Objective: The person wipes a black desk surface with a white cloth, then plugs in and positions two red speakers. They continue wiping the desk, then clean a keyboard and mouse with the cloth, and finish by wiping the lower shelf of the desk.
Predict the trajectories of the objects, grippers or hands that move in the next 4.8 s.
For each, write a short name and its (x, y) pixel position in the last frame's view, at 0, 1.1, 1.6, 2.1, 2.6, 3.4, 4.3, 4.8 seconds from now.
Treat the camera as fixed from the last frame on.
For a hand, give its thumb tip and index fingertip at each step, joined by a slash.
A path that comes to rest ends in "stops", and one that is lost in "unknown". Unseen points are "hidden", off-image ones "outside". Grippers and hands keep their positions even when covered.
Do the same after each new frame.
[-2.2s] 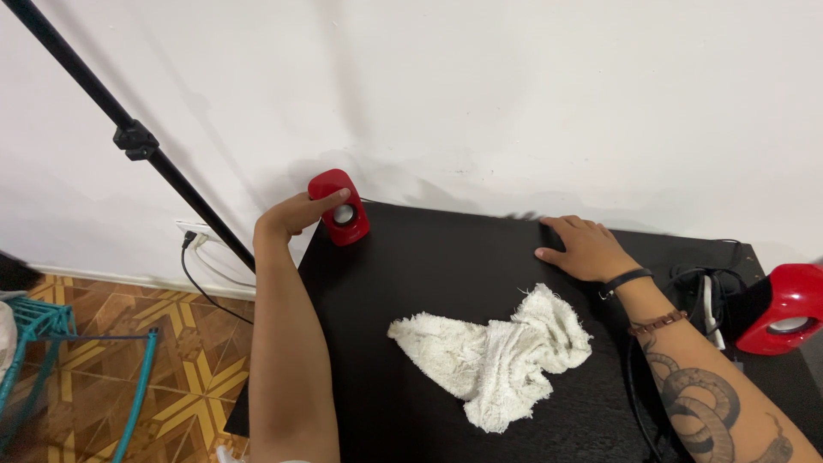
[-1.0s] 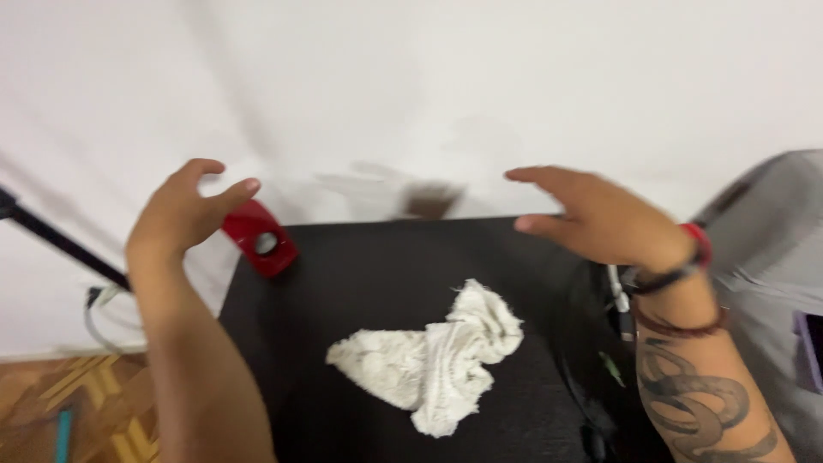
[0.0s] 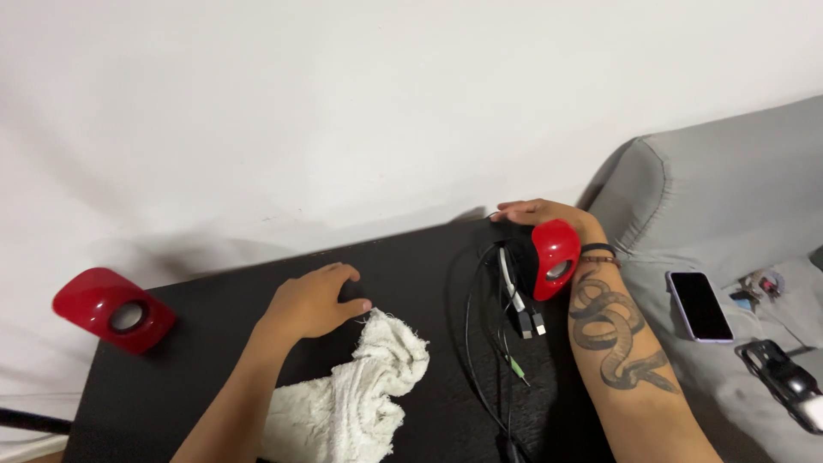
red speaker: (116, 311) (116, 311) (116, 311) (107, 324) (106, 330) (96, 335) (82, 338) (73, 349)
red speaker: (549, 260) (549, 260) (549, 260) (549, 260) (549, 260) (549, 256) (551, 240) (549, 242)
left hand: (368, 304)/(354, 280) (177, 236)/(162, 209) (89, 260)/(51, 264) (134, 267)/(106, 282) (118, 291)/(114, 291) outside/(88, 283) (129, 328)/(114, 309) (137, 338)/(115, 307)
right hand: (504, 214)/(492, 218) (514, 209)/(505, 221) (523, 210)/(529, 217) (519, 210)/(521, 218) (566, 152)/(553, 161) (526, 265)/(570, 224) (529, 244)/(552, 240) (530, 243)/(551, 246)

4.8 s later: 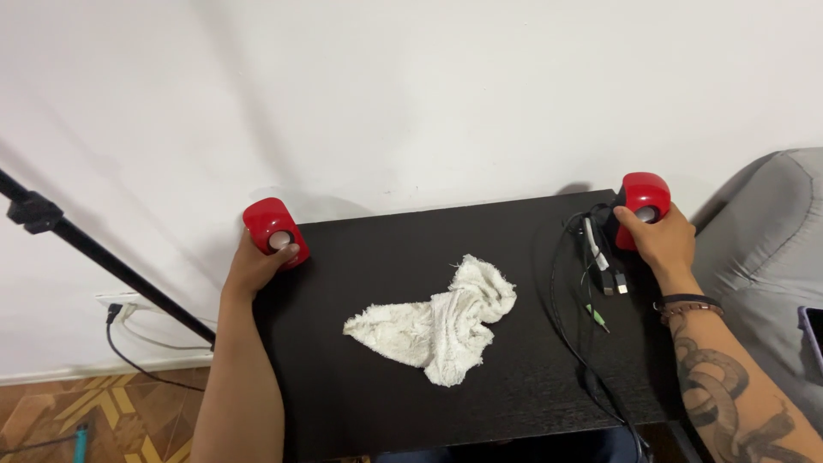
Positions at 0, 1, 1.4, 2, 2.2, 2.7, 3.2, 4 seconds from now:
red speaker: (275, 233) (271, 232) (270, 232) (269, 231) (268, 232) (268, 231) (262, 227) (262, 220)
red speaker: (640, 208) (647, 205) (646, 201) (621, 179) (615, 178) stops
left hand: (294, 248)/(279, 226) (287, 254)/(271, 229) (287, 249)/(281, 235) (288, 247)/(284, 239) (288, 247)/(282, 243) (292, 253)/(285, 240) (282, 251)/(265, 231) (303, 241)/(250, 233)
right hand: (621, 209)/(641, 217) (624, 213)/(649, 203) (629, 210)/(648, 196) (613, 188)/(637, 166) (605, 197)/(627, 165) (615, 196)/(622, 182) (612, 208)/(637, 172) (624, 186)/(650, 165)

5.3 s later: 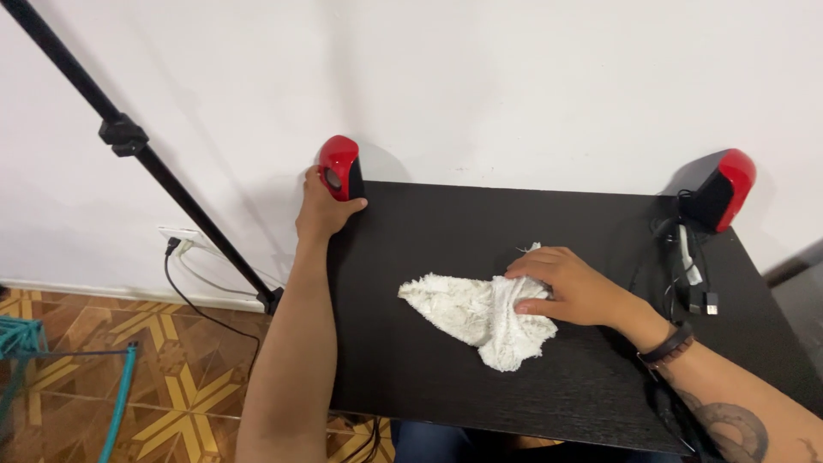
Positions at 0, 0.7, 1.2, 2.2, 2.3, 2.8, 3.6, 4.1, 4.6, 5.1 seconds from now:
white cloth: (486, 315) (525, 263) (522, 238) (402, 213) (420, 210) (536, 206) (595, 208) (605, 248) (419, 209) (456, 212)
bundle of black cables: (674, 283) (674, 283) (662, 275) (740, 251) (738, 251) (748, 248) (750, 252) (730, 257) stops
left hand: (368, 207)/(317, 169) (507, 236)/(506, 198) (550, 284)/(568, 258) (453, 203)/(444, 175) (471, 203)/(462, 176) (592, 210)/(586, 181) (658, 216)/(649, 186) (657, 271)/(671, 241) (456, 201)/(455, 177) (498, 207)/(493, 183)
right hand: (514, 310)/(507, 278) (549, 265)/(552, 233) (613, 239)/(639, 193) (714, 233)/(676, 194) (705, 228)/(672, 192) (705, 225)/(680, 193) (697, 227)/(684, 212) (709, 225)/(666, 195) (687, 222)/(665, 198) (683, 218)/(670, 199)

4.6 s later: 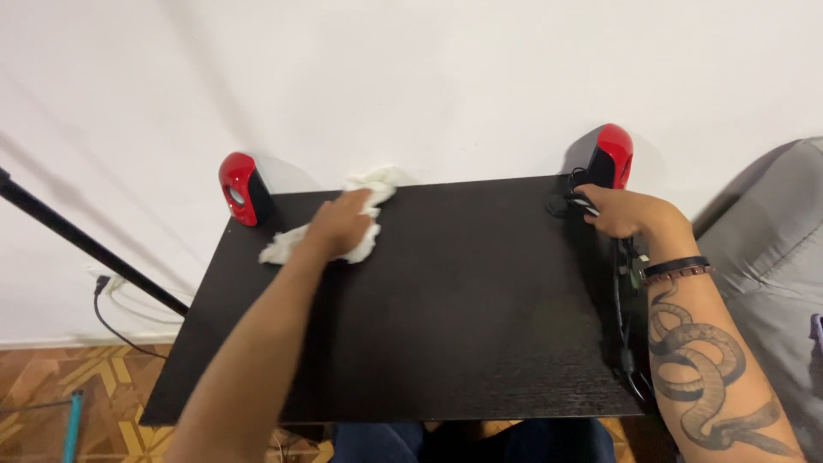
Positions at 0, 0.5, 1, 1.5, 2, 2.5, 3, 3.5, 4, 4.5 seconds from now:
white cloth: (334, 226) (376, 226) (497, 242) (320, 283) (227, 330) (228, 330) (228, 330) (227, 327) (223, 332) (251, 366)
bundle of black cables: (620, 257) (618, 254) (621, 253) (623, 254) (596, 269) (587, 281) (487, 235) (466, 206) (436, 199) (427, 191)
left hand: (367, 215)/(368, 190) (415, 217)/(410, 192) (549, 250)/(543, 216) (341, 284)/(346, 249) (270, 325)/(264, 285) (268, 323)/(261, 285) (267, 324)/(260, 284) (264, 326)/(262, 284) (259, 324)/(258, 285) (306, 356)/(278, 317)
right hand: (591, 219)/(572, 195) (589, 215)/(580, 195) (585, 219)/(573, 190) (586, 220)/(577, 190) (558, 230)/(575, 207) (599, 276)/(568, 214) (500, 201)/(495, 194) (458, 241)/(462, 212) (393, 219)/(412, 223) (389, 206)/(379, 199)

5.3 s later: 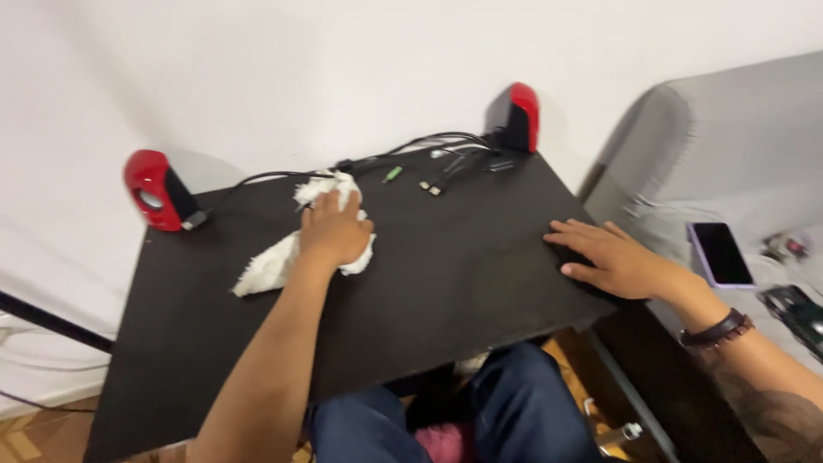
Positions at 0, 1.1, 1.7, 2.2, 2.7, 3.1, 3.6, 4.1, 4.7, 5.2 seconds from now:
white cloth: (315, 238) (526, 222) (568, 270) (420, 252) (374, 251) (373, 252) (372, 251) (373, 255) (502, 256) (553, 269)
left hand: (368, 219)/(352, 196) (596, 219)/(571, 191) (636, 292)/(626, 263) (460, 254)/(455, 222) (411, 249)/(403, 221) (407, 253)/(405, 220) (411, 251)/(402, 222) (414, 255)/(404, 223) (574, 262)/(549, 221) (620, 290)/(609, 250)
right hand: (563, 269)/(547, 238) (686, 225)/(636, 206) (673, 252)/(630, 218) (564, 193)/(578, 164) (533, 132)/(554, 104) (521, 136)/(529, 107) (520, 144)/(542, 120) (550, 214)/(569, 184) (675, 230)/(624, 213) (654, 238)/(611, 222)

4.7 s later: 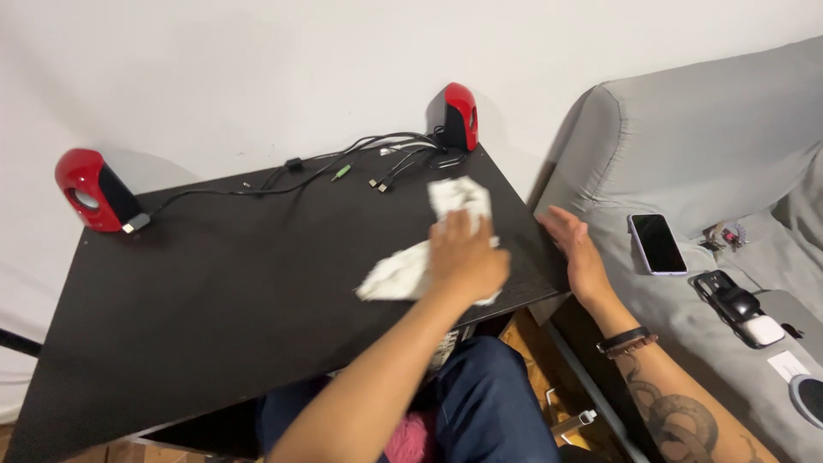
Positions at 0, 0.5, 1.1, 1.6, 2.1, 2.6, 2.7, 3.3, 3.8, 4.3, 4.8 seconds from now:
white cloth: (437, 251) (483, 261) (291, 283) (47, 388) (257, 328) (465, 259) (479, 264) (300, 331) (190, 349) (191, 348) (184, 353)
black sliding keyboard tray: hidden hidden hidden (337, 396) (337, 396) (337, 396) (337, 396) (337, 396) (337, 396) (341, 370) (341, 399)
left hand: (502, 254)/(481, 216) (539, 278)/(534, 242) (330, 284)/(327, 253) (75, 378)/(66, 340) (334, 326)/(325, 312) (531, 263)/(503, 227) (547, 274)/(525, 237) (347, 328)/(352, 289) (241, 320)/(233, 290) (241, 323)/(235, 290) (237, 328)/(230, 297)
right hand: (588, 220)/(552, 206) (570, 228)/(539, 215) (549, 230)/(529, 225) (543, 234)/(530, 234) (559, 231)/(531, 230) (565, 237)/(539, 221) (561, 238)/(535, 222) (536, 247)/(539, 237) (424, 372)/(415, 370) (404, 322)/(406, 330) (414, 356)/(417, 364)

